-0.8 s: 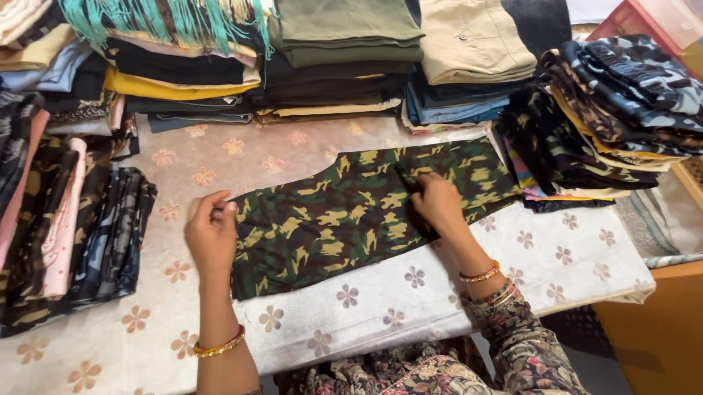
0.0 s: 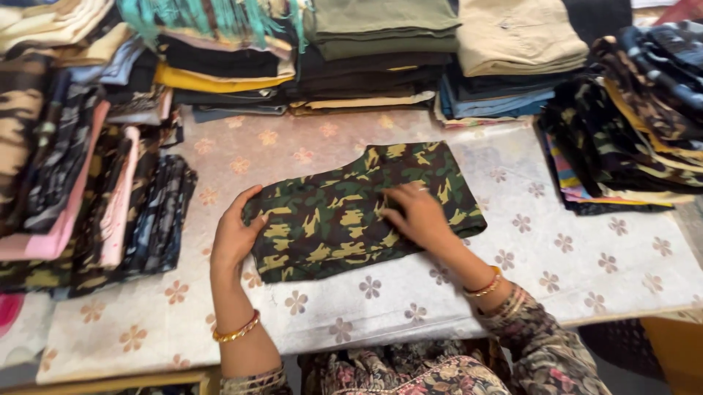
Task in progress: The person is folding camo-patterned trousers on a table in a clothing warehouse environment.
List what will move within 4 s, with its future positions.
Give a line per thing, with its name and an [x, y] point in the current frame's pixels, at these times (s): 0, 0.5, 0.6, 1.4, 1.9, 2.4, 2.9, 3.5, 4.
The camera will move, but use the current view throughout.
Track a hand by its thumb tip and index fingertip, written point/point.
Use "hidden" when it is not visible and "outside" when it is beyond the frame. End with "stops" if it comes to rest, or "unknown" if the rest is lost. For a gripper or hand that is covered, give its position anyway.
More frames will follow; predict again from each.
green camouflage trousers: [360, 214] [357, 214] [358, 215] [352, 213] [329, 224] [302, 218] [299, 221] [353, 128] [350, 193]
left hand: [270, 219]/[264, 188] [334, 223]/[324, 190] [335, 226]/[324, 192] [229, 192]/[228, 184] [252, 195]/[269, 192] [252, 211]/[241, 188] [267, 222]/[249, 236] [323, 166]/[324, 147] [354, 219]/[347, 206]
right hand: [383, 214]/[383, 193] [359, 228]/[349, 195] [396, 201]/[394, 169] [439, 191]/[452, 155] [343, 211]/[328, 170] [336, 226]/[325, 186] [412, 200]/[411, 171] [436, 186]/[437, 165] [389, 203]/[385, 187]

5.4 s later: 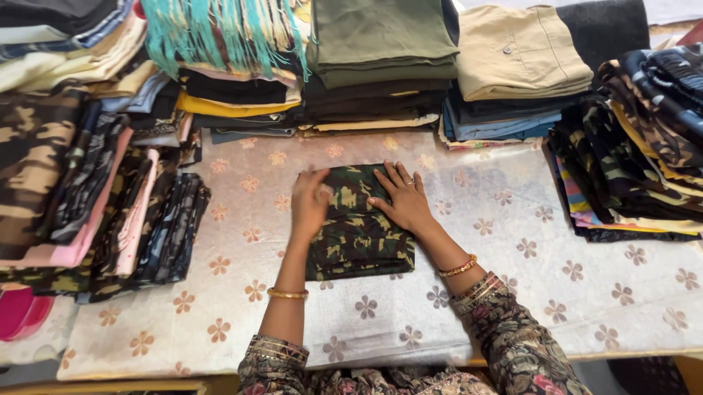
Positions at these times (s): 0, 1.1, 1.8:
left hand: [332, 192]/[326, 170] [295, 178]/[299, 172] [296, 181]/[300, 173]

